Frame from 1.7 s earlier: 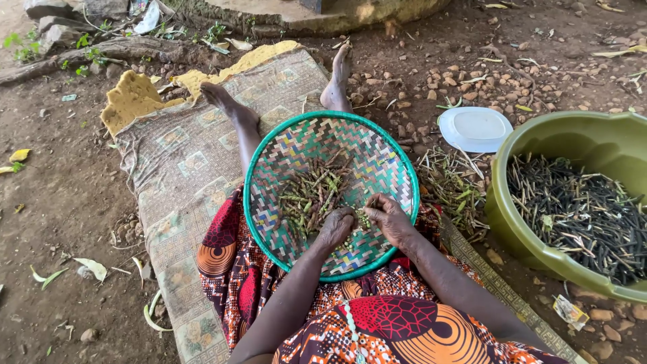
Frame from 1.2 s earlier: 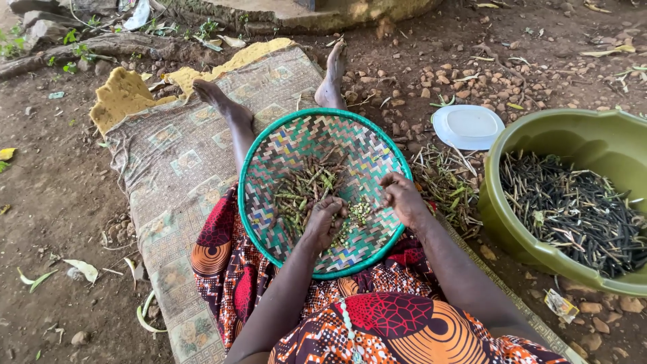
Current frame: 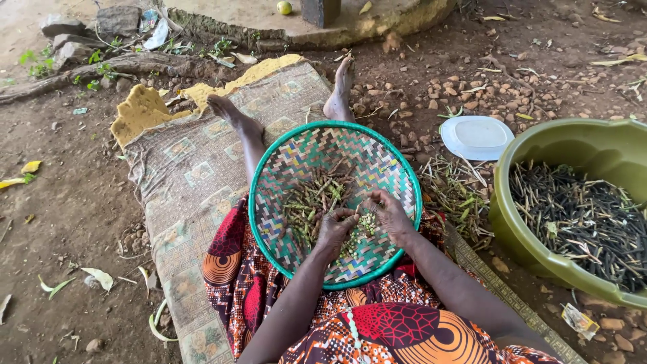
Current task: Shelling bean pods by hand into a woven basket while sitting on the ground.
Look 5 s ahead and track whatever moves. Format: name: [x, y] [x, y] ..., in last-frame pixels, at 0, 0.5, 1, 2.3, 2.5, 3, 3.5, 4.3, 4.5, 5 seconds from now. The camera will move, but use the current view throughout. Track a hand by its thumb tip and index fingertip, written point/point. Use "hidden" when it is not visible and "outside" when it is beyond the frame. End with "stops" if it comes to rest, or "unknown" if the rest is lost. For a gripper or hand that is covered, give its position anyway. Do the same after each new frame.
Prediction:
thin brown bean pod: hidden hidden hidden hidden hidden hidden [328, 203] [362, 214] [359, 206] [365, 216]
left hand: [358, 215]/[357, 216] [364, 219]/[366, 222] [366, 222]/[368, 226] [353, 218]/[352, 221] [355, 216]/[357, 221] [356, 224]/[358, 222] [327, 204]/[336, 206] [356, 216]/[359, 214] [349, 214]/[353, 214] [364, 220]/[368, 223]
right hand: [365, 199]/[365, 195] [363, 206]/[362, 211] [366, 208]/[367, 212] [363, 211]/[359, 208] [365, 207]/[361, 210] [360, 208]/[357, 212] [357, 220]/[363, 221] [364, 212]/[368, 207] [374, 203]/[378, 197] [364, 209]/[363, 214]

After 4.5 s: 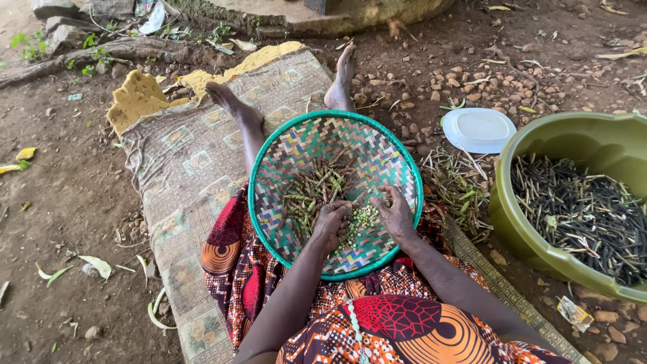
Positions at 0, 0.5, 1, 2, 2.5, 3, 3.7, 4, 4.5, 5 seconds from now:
thin brown bean pod: [359, 198] [365, 209] [365, 208] [365, 208] [367, 210] [363, 209] [405, 202] hidden hidden hidden
left hand: [349, 206]/[353, 206] [364, 212]/[368, 215] [364, 217]/[363, 220] [362, 214]/[363, 219] [369, 214]/[373, 215] [361, 212]/[364, 214] [327, 191]/[338, 194] [319, 190]/[332, 192] [295, 191]/[308, 193] [299, 189]/[312, 192]
right hand: [374, 195]/[379, 189] [365, 201]/[363, 207] [362, 202]/[362, 209] [367, 201]/[367, 206] [369, 202]/[369, 210] [366, 205]/[362, 206] [406, 188]/[401, 196] [436, 206]/[455, 188] [334, 240]/[323, 238] [362, 184]/[361, 174]

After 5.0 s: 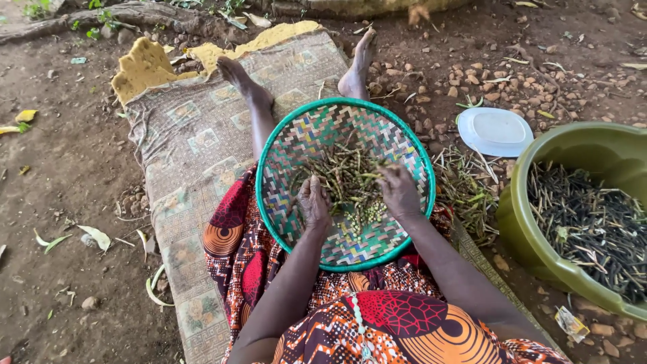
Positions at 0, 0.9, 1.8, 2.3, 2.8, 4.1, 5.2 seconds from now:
yellowish bean pod: hidden [349, 180] [376, 192] [374, 192] [370, 192] stops
left hand: [313, 177]/[325, 181] [338, 185]/[345, 187] [369, 206]/[374, 206] [366, 205]/[369, 208] [363, 198]/[365, 200] [364, 200]/[371, 203] [361, 198]/[363, 199]
right hand: [377, 177]/[377, 167] [369, 187]/[390, 161] [373, 188]/[370, 195] [367, 193]/[363, 197] [369, 193]/[362, 188] [366, 195]/[362, 191] [371, 198]/[375, 194]

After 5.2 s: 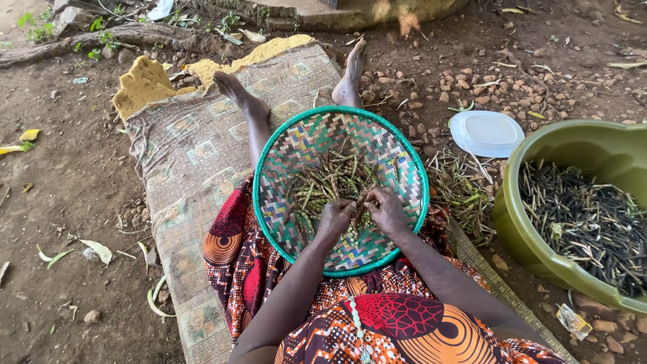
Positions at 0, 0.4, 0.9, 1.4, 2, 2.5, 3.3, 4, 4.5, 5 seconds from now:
right hand: [365, 203]/[368, 199] [376, 191]/[375, 194] [364, 194]/[366, 197] [369, 191]/[366, 203] [361, 204]/[364, 209] [373, 203]/[367, 191] [375, 206]/[360, 189] [370, 213]/[358, 194] [356, 204]/[353, 198] [358, 203]/[358, 203]

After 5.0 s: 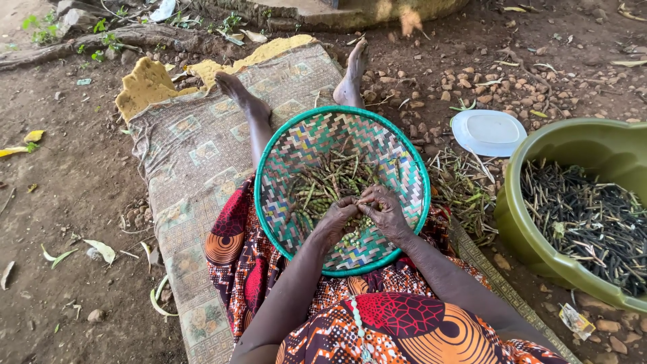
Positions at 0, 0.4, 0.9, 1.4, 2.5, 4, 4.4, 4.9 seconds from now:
yellowish bean pod: [359, 203] [361, 201] [362, 201] [385, 194] hidden hidden hidden hidden
reddish-green bean pod: hidden hidden hidden hidden [349, 190] [365, 196] stops
left hand: [360, 209]/[361, 209] [361, 205]/[362, 209] [365, 208]/[366, 210] [332, 191]/[337, 193] [351, 194]/[348, 184] [363, 208]/[362, 211] [354, 206]/[355, 209] [358, 197]/[356, 201]
right hand: [359, 202]/[359, 202] [368, 195]/[367, 194] [370, 192]/[370, 193] [393, 180]/[393, 183] [372, 182]/[374, 180] [365, 195]/[360, 197] [357, 200]/[355, 206] [359, 203]/[353, 190]

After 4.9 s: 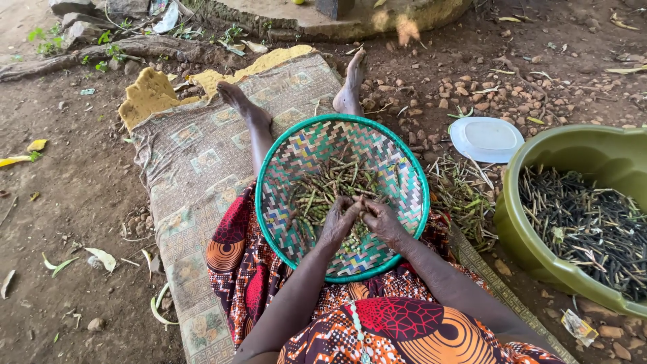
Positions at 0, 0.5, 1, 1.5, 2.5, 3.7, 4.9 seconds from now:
reddish-green bean pod: [360, 202] [357, 202] [358, 200] [357, 202] [363, 205] [371, 227] hidden
left hand: [358, 202]/[356, 207] [352, 203]/[359, 210] [352, 201]/[359, 212] [353, 208]/[360, 210] [361, 216]/[365, 215] [375, 226]/[369, 235] [320, 193]/[339, 195]
right hand: [359, 209]/[353, 196] [366, 213]/[356, 196] [363, 209]/[361, 193] [360, 213]/[358, 201] [368, 200]/[363, 198] [369, 233]/[371, 234] [386, 170]/[393, 163]

